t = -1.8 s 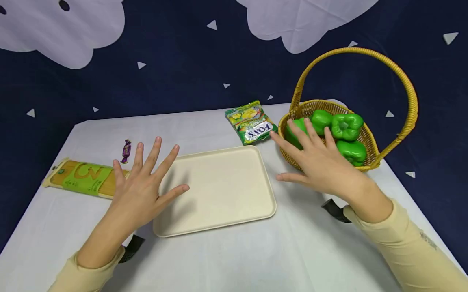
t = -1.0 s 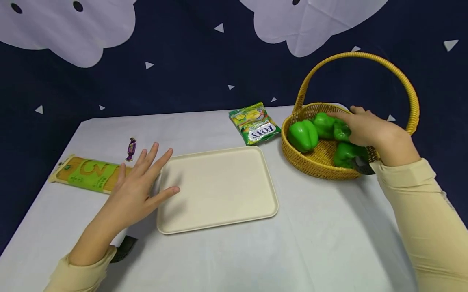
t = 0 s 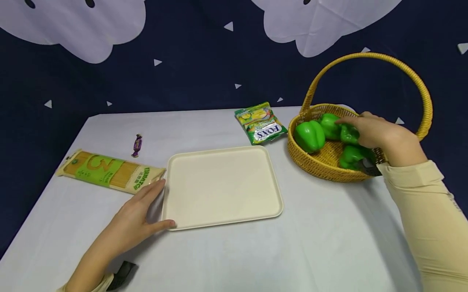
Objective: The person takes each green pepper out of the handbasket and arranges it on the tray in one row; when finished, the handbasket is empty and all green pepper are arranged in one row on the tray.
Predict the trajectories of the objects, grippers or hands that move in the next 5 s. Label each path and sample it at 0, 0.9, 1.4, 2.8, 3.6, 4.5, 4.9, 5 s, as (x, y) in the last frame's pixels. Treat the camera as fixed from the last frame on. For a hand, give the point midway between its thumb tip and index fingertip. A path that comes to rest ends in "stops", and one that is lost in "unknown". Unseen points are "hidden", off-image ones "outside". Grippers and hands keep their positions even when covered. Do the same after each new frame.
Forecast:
green bell pepper: (352, 133) (349, 132) (348, 131) (329, 130) (300, 132) (258, 137) (234, 145) (228, 146)
left hand: (171, 202) (169, 215) stops
right hand: (352, 129) (355, 127) (354, 128) (332, 129) (302, 131) (260, 134) (234, 140) (229, 143)

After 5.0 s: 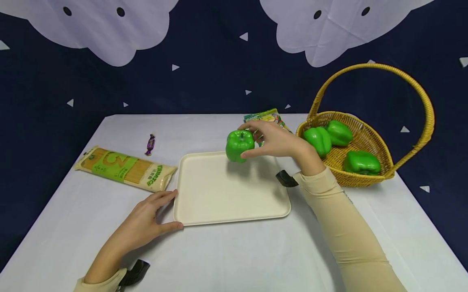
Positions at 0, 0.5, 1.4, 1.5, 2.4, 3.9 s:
green bell pepper: (241, 146) (218, 153) (199, 161) (198, 162) (193, 165) (190, 167)
right hand: (240, 143) (218, 150) (198, 159) (197, 160) (192, 163) (191, 165)

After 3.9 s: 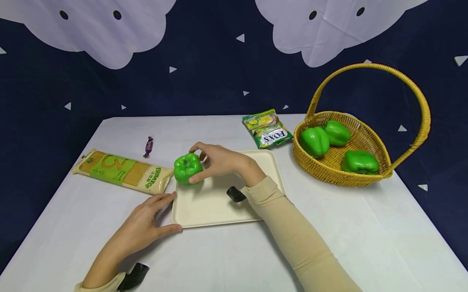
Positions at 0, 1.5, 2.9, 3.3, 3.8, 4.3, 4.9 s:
right hand: (190, 167) (287, 121) (313, 128) (310, 130) (307, 134) stops

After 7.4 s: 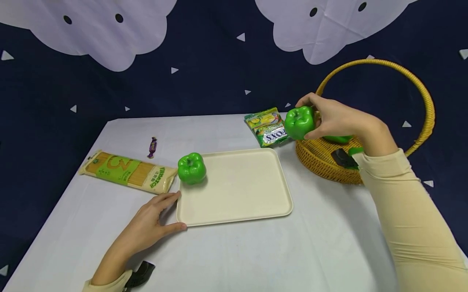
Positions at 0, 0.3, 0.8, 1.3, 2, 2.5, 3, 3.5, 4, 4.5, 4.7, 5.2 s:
green bell pepper: (300, 122) (292, 125) (272, 132) (251, 143) (231, 155) (222, 161) stops
right hand: (301, 123) (293, 125) (274, 134) (253, 144) (233, 157) (225, 162) (222, 163) (222, 164) (221, 164) (221, 165) (221, 164) (236, 155)

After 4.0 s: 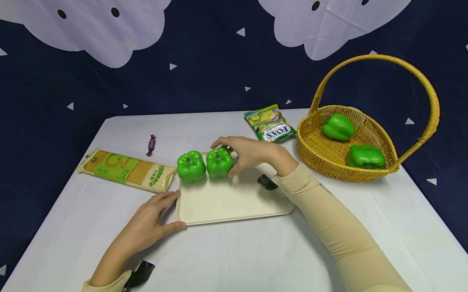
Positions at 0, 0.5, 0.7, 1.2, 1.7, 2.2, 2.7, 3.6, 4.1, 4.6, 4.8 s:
right hand: (221, 162) (220, 163) (220, 162) (236, 153) (268, 141) (302, 126) (320, 119) (332, 116) (333, 121) stops

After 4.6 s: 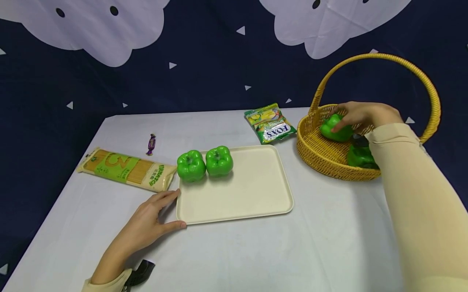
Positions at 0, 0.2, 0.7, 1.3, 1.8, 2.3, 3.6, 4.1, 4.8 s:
green bell pepper: (337, 128) (335, 128) (328, 123) (328, 122) (326, 122) (326, 119) (303, 120) (289, 124) (266, 136)
right hand: (332, 122) (333, 122) (330, 118) (327, 118) (324, 119) (326, 118) (304, 121) (290, 125) (268, 138)

